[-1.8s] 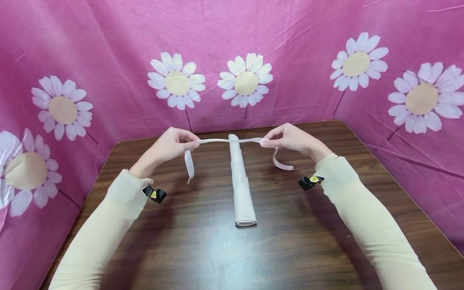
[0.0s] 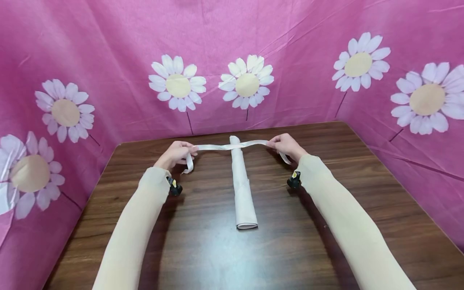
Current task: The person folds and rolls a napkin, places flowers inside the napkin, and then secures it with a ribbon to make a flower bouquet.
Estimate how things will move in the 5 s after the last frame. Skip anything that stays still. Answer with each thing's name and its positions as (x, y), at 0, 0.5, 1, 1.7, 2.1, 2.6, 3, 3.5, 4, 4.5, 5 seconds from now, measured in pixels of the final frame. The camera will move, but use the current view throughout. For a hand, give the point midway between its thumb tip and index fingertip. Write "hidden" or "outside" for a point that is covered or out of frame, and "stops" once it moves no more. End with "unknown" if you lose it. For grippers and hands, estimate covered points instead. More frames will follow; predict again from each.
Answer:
white satin ribbon: (233, 147) (236, 128) (234, 135) (229, 141) (229, 142) (229, 142) (235, 145) (241, 147) (241, 149) (229, 151) (230, 156)
left hand: (201, 150) (203, 132) (203, 137) (206, 149) (206, 150) (200, 146) (201, 145) (201, 152) (191, 159) (180, 161) (182, 163)
right hand: (273, 145) (280, 127) (274, 133) (272, 148) (273, 149) (274, 149) (280, 148) (285, 151) (288, 154) (288, 157) (294, 152)

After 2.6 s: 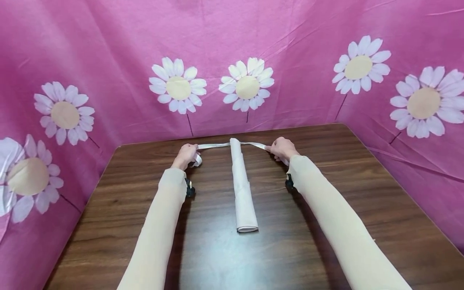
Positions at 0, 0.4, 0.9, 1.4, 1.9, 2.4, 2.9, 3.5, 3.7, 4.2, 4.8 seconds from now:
white satin ribbon: (229, 144) (235, 147) (241, 150) (241, 151) (229, 153) (231, 159) (231, 162) (231, 170) stops
left hand: (200, 148) (201, 147) (202, 155) (191, 161) (180, 163) (182, 165) (179, 167) (171, 175) (170, 177) (169, 180) (169, 164)
right hand: (275, 151) (281, 151) (285, 153) (288, 157) (288, 159) (295, 154) (296, 159) (301, 168) (304, 168) (308, 170) (306, 154)

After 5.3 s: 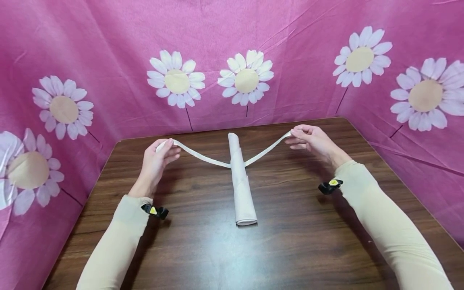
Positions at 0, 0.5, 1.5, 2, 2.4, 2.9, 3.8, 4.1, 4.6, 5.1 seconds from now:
left hand: (174, 141) (199, 146) (213, 152) (218, 155) (223, 155) (228, 157) (231, 157) stops
right hand: (297, 133) (276, 138) (267, 143) (266, 145) (263, 147) (254, 150) (246, 150) (243, 152) (242, 155) (241, 157)

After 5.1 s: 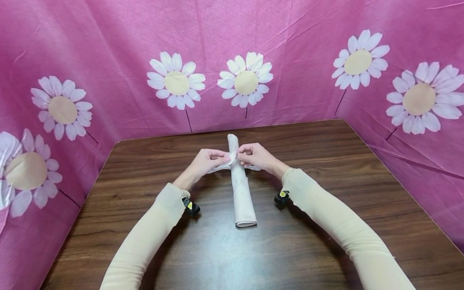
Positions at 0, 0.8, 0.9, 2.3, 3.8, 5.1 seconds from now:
left hand: (233, 159) (231, 153) (230, 152) (229, 153) (228, 150) (226, 146)
right hand: (240, 158) (239, 149) (239, 149) (235, 151) (236, 148) (241, 144)

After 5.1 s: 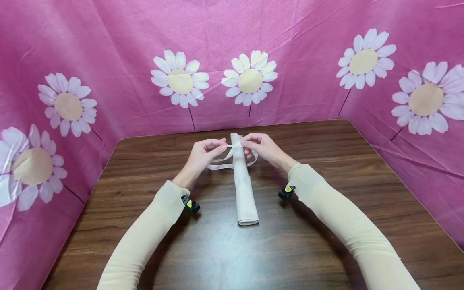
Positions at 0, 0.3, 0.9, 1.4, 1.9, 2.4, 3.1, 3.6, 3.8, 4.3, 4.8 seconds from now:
left hand: (230, 145) (228, 141) (222, 139) (222, 141) (217, 148) (218, 150) (221, 164) (222, 177) (222, 180) (220, 183) (219, 184)
right hand: (245, 143) (246, 142) (247, 143) (249, 144) (253, 144) (256, 143) (261, 144) (260, 145) (263, 141) (272, 139) (277, 141)

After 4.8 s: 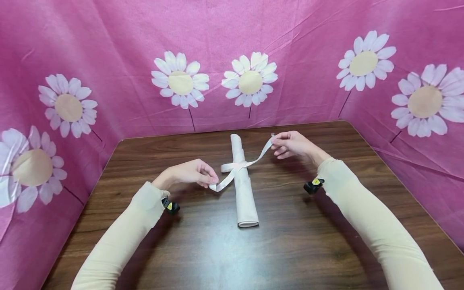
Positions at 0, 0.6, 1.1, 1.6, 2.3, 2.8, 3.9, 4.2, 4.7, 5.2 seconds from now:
left hand: (220, 185) (219, 181) (218, 170) (218, 168) (236, 171) (238, 175) (237, 172) (237, 169) (236, 168) (236, 165)
right hand: (277, 142) (283, 146) (284, 146) (284, 146) (285, 148) (280, 150) (277, 156) stops

